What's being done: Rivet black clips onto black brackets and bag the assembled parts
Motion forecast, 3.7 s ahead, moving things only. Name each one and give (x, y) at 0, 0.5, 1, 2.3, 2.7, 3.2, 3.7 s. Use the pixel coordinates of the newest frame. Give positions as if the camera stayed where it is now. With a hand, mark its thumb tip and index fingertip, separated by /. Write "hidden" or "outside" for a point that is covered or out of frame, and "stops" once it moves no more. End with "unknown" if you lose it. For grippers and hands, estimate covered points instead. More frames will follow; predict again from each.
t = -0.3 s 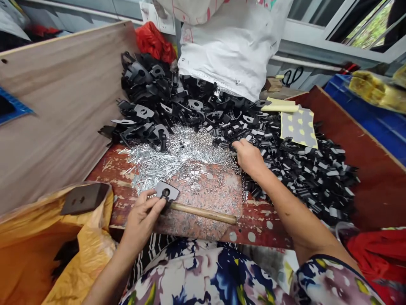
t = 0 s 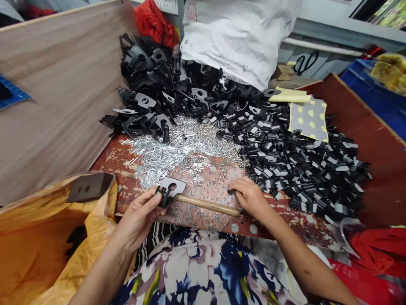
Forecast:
black bracket with round hole: (171, 188) (196, 201) (191, 199) (172, 189) (162, 190) (154, 190) (157, 188)
small black clip: (231, 191) (202, 197) (191, 207) (167, 196) (158, 197) (163, 199) hidden
left hand: (166, 195)/(166, 194) (199, 202)/(201, 203) (190, 206)/(192, 212) (170, 194)/(162, 206) (153, 183)/(163, 191) (158, 188)/(164, 190) (162, 190)/(159, 196)
right hand: (238, 188)/(229, 190) (205, 191)/(194, 191) (200, 208)/(190, 199) (211, 157)/(210, 161) (190, 184)/(181, 189) (171, 192)/(167, 198) (152, 209)/(158, 211)

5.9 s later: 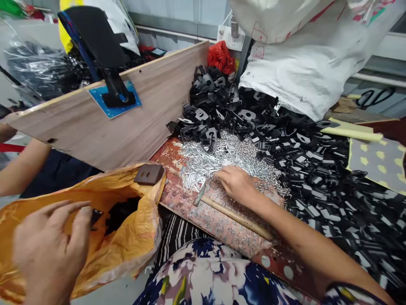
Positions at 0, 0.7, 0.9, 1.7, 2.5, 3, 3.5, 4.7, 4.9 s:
black bracket with round hole: (211, 134) (213, 180) (215, 183) (213, 201) (228, 206) (234, 211) (216, 200) stops
small black clip: hidden hidden hidden (266, 152) (274, 187) (243, 217) (217, 211) (214, 209) (213, 207)
left hand: (107, 208)/(109, 203) (223, 184)/(220, 176) (225, 186)/(220, 188) (213, 206)/(213, 203) (237, 215)/(233, 218) (247, 218)/(247, 221) (221, 217)/(221, 218) (219, 205)/(210, 212) (213, 201)/(211, 207)
right hand: (220, 177)/(215, 179) (227, 182)/(221, 179) (252, 172)/(240, 169) (274, 157)/(267, 154) (278, 192)/(269, 185) (247, 214)/(237, 205) (251, 214)/(238, 211) (247, 188)/(243, 188) (251, 190)/(245, 189)

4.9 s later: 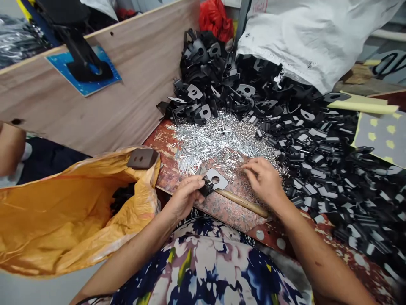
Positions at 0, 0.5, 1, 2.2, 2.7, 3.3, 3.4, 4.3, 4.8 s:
wooden-handled hammer: (235, 199) (235, 199) (235, 199) (217, 195) (210, 202) (216, 192) (221, 194) (235, 201) (235, 201)
black bracket with round hole: (214, 180) (211, 179) (208, 177) (182, 198) (180, 199) (113, 208) (104, 204) hidden hidden
black bracket with round hole: (205, 112) (205, 112) (205, 112) (205, 112) (205, 112) (205, 112) (205, 112) (205, 170) (191, 162)
small black clip: hidden hidden hidden hidden hidden hidden hidden (262, 132) (275, 137)
left hand: (206, 182)/(204, 187) (205, 178)/(207, 184) (207, 180)/(204, 187) (178, 195)/(185, 199) (178, 193)/(178, 205) (111, 191)/(115, 195) (98, 191)/(102, 195) (211, 179)/(207, 186) (193, 167)/(193, 177)
right hand: (247, 170)/(240, 170) (217, 188)/(208, 190) (203, 193)/(199, 195) (232, 206)/(229, 200) (231, 215)/(219, 198) (228, 197)/(223, 193) (223, 181)/(220, 183) (261, 129)/(257, 131) (282, 141)/(273, 135)

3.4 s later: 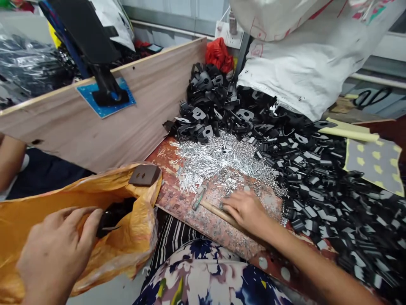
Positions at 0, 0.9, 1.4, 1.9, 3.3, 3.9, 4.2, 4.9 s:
wooden-handled hammer: (223, 215) (238, 223) stops
black bracket with round hole: (207, 132) (207, 188) (194, 178) (214, 205) (225, 204) (224, 205) (215, 200) (219, 204)
small black clip: hidden (262, 153) (274, 158) (271, 210) (229, 215) (227, 214) (218, 210) (220, 212)
left hand: (102, 211)/(104, 214) (214, 199)/(209, 205) (197, 187)/(195, 197) (216, 206)/(214, 205) (230, 218)/(227, 220) (229, 213)/(224, 217) (221, 211)/(215, 212) (224, 212)/(220, 215)
right hand: (225, 202)/(222, 203) (261, 150)/(257, 152) (281, 162)/(272, 157) (279, 218)/(266, 206) (257, 190)/(258, 194) (261, 196)/(254, 195) (250, 196)/(243, 200) (242, 195)/(240, 197)

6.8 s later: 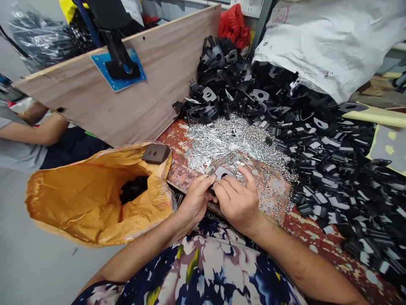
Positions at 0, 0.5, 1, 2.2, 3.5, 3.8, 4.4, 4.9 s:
wooden-handled hammer: (231, 195) (224, 192) (232, 193) (240, 203) stops
black bracket with round hole: (223, 175) (188, 200) (189, 194) hidden hidden hidden hidden hidden
black bracket with round hole: hidden hidden hidden hidden (224, 174) (223, 173) (237, 184) (236, 179)
small black clip: hidden hidden hidden hidden hidden (273, 133) (239, 186) (231, 187)
left hand: (218, 177)/(213, 184) (184, 194)/(185, 185) (189, 188)/(188, 201) unknown
right hand: (219, 189)/(212, 193) (223, 198)/(224, 193) (245, 209)/(236, 190) (235, 141)/(231, 144) (275, 146)/(262, 137) (277, 136)/(270, 132) (245, 182)/(235, 177) (261, 188)/(254, 185)

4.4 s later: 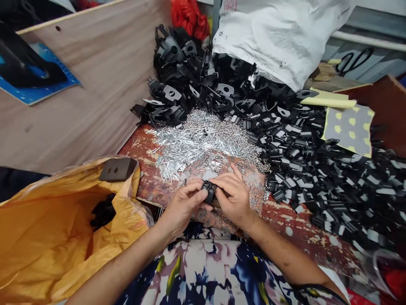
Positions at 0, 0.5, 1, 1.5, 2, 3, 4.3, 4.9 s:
wooden-handled hammer: (220, 204) (220, 204) (220, 204) (220, 204) (220, 204) hidden (188, 197) (201, 202)
black bracket with round hole: (207, 190) (208, 183) (206, 188) (211, 192) (194, 185) (184, 182) (157, 207) (163, 209)
small black clip: (211, 191) (204, 193) (203, 198) (213, 207) (186, 195) (179, 196) hidden hidden
left hand: (212, 191)/(213, 194) (205, 197)/(206, 199) (204, 201)/(203, 204) (213, 215)/(210, 221) (193, 194)/(182, 202) (179, 182)/(184, 189) (156, 214)/(152, 200) (158, 204)/(163, 216)
right hand: (217, 186)/(205, 182) (236, 187)/(229, 185) (253, 173)/(251, 175) (215, 220)/(219, 209) (229, 169)/(224, 172) (194, 188)/(185, 190) (191, 206)/(190, 205) (212, 214)/(197, 199)

